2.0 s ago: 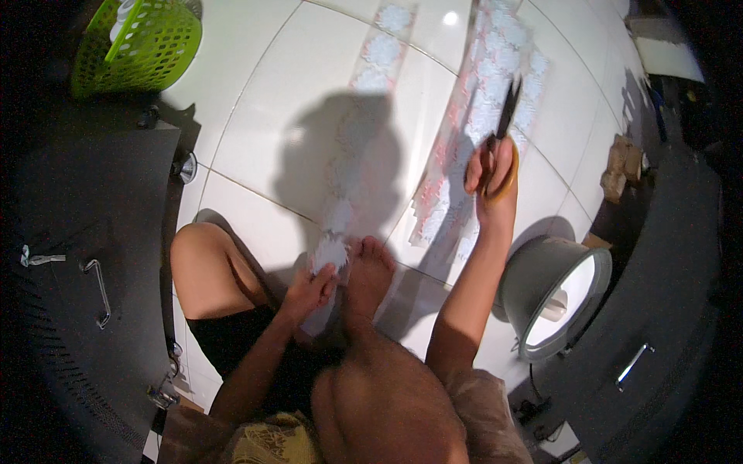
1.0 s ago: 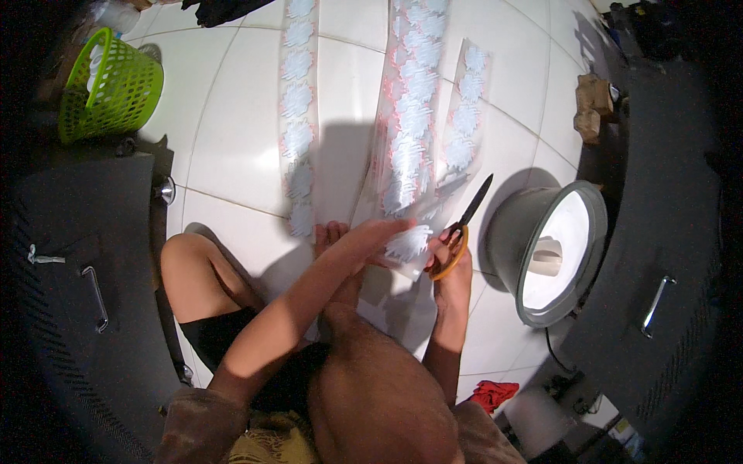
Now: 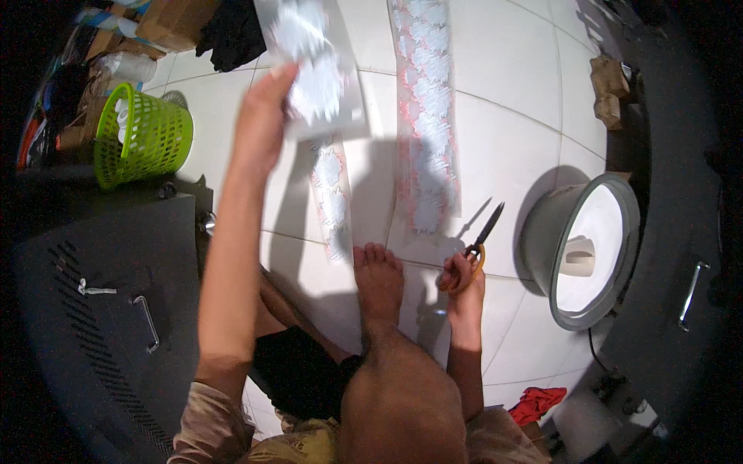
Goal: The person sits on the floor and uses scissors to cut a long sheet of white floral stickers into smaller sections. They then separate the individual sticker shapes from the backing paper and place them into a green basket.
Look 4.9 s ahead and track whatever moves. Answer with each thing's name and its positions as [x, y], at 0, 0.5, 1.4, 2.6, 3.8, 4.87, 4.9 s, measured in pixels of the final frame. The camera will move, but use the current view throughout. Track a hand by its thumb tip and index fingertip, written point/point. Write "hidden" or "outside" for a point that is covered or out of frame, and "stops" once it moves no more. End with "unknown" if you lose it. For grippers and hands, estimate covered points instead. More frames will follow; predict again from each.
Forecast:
orange-handled scissors: [476, 248] [405, 275] [386, 271] [387, 267] [384, 260] [388, 242] [388, 240]
floral sticker strip: [308, 52] [339, 150] [341, 166] [337, 163] [351, 174] [358, 185] [358, 185]
left hand: [294, 69]/[314, 66] [339, 199]/[340, 210] [344, 206]/[342, 212] [346, 204]/[342, 210] [354, 221]/[355, 229] [359, 234]/[360, 242] [359, 235]/[360, 243]
right hand: [458, 255]/[459, 259] [395, 286]/[400, 290] [377, 285]/[384, 261] [376, 279]/[380, 284] [379, 269]/[376, 276] [381, 246]/[377, 263] [382, 246]/[377, 263]

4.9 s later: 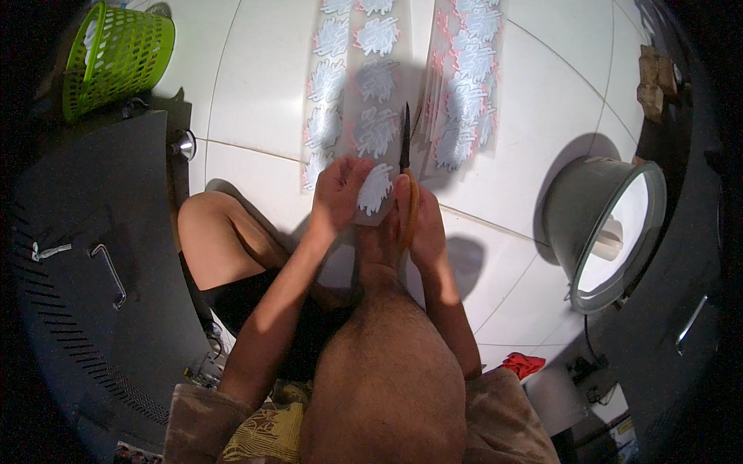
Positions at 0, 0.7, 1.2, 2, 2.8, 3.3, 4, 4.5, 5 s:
orange-handled scissors: [405, 172] [410, 158] [410, 150] [410, 134] [411, 118] [413, 108] [409, 80] [412, 63] [415, 48]
floral sticker strip: [375, 99] [377, 103] [378, 109] [377, 120] [373, 139] [368, 153] [363, 147] [362, 152] [359, 158]
left hand: [368, 161]/[367, 171] [367, 169]/[371, 183] [366, 184]/[373, 196] [360, 201]/[366, 210] [349, 228]/[356, 238] [340, 245]/[348, 254] [337, 261]/[343, 269] [334, 270]/[335, 279] [329, 284]/[329, 292]
right hand: [398, 178]/[387, 197] [402, 169]/[393, 192] [410, 156]/[395, 182] [408, 138]/[400, 175] [411, 113]/[394, 149] [412, 102]/[396, 137] [409, 73]/[393, 116] [411, 51]/[399, 102] [416, 39]/[394, 74]

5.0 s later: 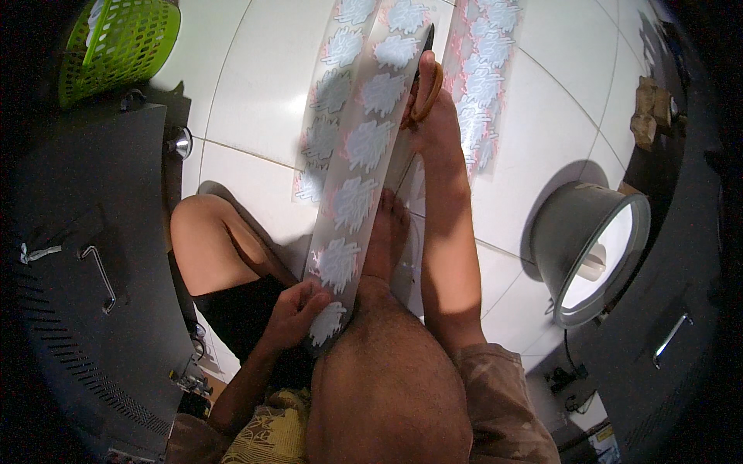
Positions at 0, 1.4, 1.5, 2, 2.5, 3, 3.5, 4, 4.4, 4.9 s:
orange-handled scissors: [430, 70] [449, 60] [449, 60] [443, 51] [449, 52] [432, 60] [434, 62] [467, 79] [456, 71] [469, 70]
floral sticker strip: [361, 172] [348, 185] [349, 185] [362, 176] [368, 170] [358, 169] [358, 170] [371, 176] [365, 178] [359, 177]
left hand: [327, 296]/[325, 303] [306, 306]/[305, 314] [307, 305]/[306, 312] [314, 307]/[312, 313] stops
right hand: [433, 61]/[405, 92] [440, 44]/[438, 80] [439, 44]/[438, 79] [433, 38]/[429, 74] [444, 41]/[441, 75] [426, 46]/[434, 89] [427, 51]/[434, 90] [461, 69]/[465, 111] [446, 64]/[460, 102] [472, 68]/[470, 103]

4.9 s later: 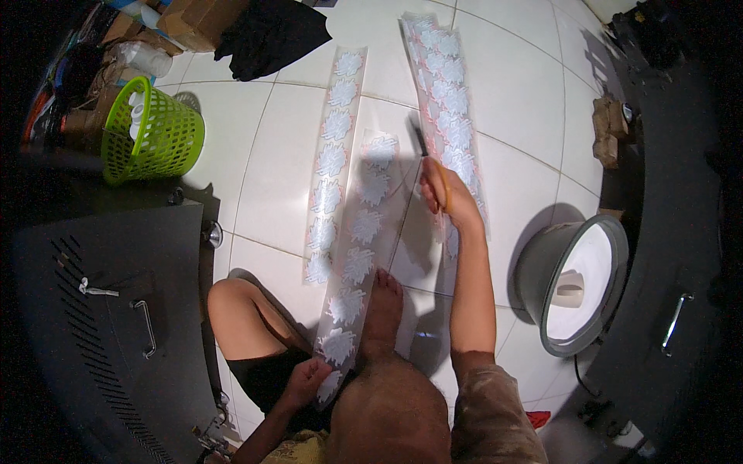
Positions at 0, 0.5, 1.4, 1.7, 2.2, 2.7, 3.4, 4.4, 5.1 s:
orange-handled scissors: [428, 162] [514, 182] stops
floral sticker strip: [332, 159] [332, 159] [332, 159] [332, 159] [332, 159] [332, 159] [332, 159] [337, 134] [342, 203]
floral sticker strip: [358, 261] [332, 233] [283, 209] [299, 211] [300, 192] [300, 192] [300, 192] [309, 171] [333, 188]
thin clear film offcut: hidden [432, 266] [388, 171] [400, 127] [370, 222] [354, 259] [89, 72] hidden hidden
left hand: [330, 368]/[329, 374] [315, 335]/[320, 343] [275, 306]/[280, 315] [298, 306]/[300, 309] [316, 303]/[279, 266] [361, 280]/[365, 262] [95, 81]/[88, 94] [299, 138]/[299, 148] [328, 161]/[324, 166]
right hand: [428, 161]/[434, 189] [491, 192]/[505, 186] [396, 231]/[397, 227] [394, 196]/[397, 178] [369, 226]/[372, 217] [357, 249]/[349, 240] [402, 238]/[407, 216] [338, 180]/[342, 186] [334, 253]/[332, 254]

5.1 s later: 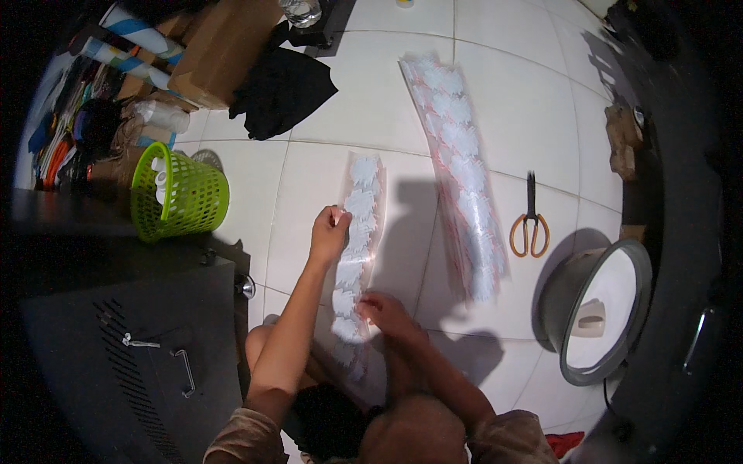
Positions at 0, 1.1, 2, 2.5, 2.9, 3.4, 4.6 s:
floral sticker strip: [362, 261] [379, 380] [401, 395] [412, 384] [414, 387] [410, 388] [397, 381]
floral sticker strip: [355, 241] [381, 320] [391, 344] [412, 332] [411, 331] [407, 331] [397, 323]
left hand: [349, 215]/[345, 220] [351, 321]/[354, 326] [349, 340]/[359, 313] [351, 341]/[367, 315] [375, 351]/[379, 322] [369, 345]/[379, 321] [360, 331]/[377, 314]
right hand: [361, 302]/[359, 302] [411, 318]/[403, 324] [425, 315]/[423, 316] [447, 301]/[447, 301] [451, 300]/[448, 299] [446, 303]/[443, 302] [441, 300]/[439, 290]

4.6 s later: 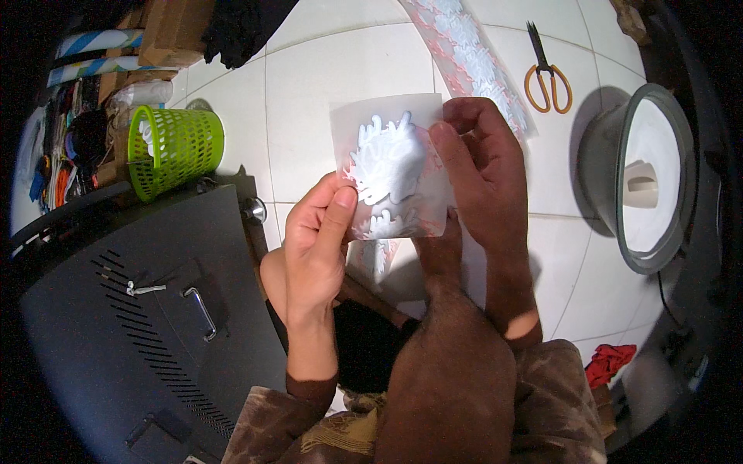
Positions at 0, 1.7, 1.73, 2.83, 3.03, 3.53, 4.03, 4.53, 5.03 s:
floral sticker strip: [381, 226] [310, 180] [310, 182] [320, 176] [322, 177] [307, 154] [325, 152] [345, 154] [323, 164]
floral sticker strip: [388, 165] [487, 101] [496, 97] [534, 60] [552, 61] [561, 68] stops
floral sticker strip: [472, 58] [472, 58] [472, 58] [472, 58] [472, 58] [472, 58] [489, 51] [473, 51] [504, 52]
left hand: [343, 187]/[366, 168] [239, 177]/[253, 171] [233, 180]/[246, 174] [258, 176]/[272, 172] [257, 181]/[270, 176] [234, 149]/[242, 137] [266, 204]/[275, 198] [335, 190]/[299, 177] [399, 161]/[399, 149]
right hand: [441, 128]/[438, 121] [567, 54]/[548, 52] [586, 49]/[569, 44] [525, 160]/[534, 163] [560, 158]/[566, 155] [516, 175]/[528, 172] [528, 171]/[531, 173] [531, 167]/[531, 169] [555, 165]/[554, 165]

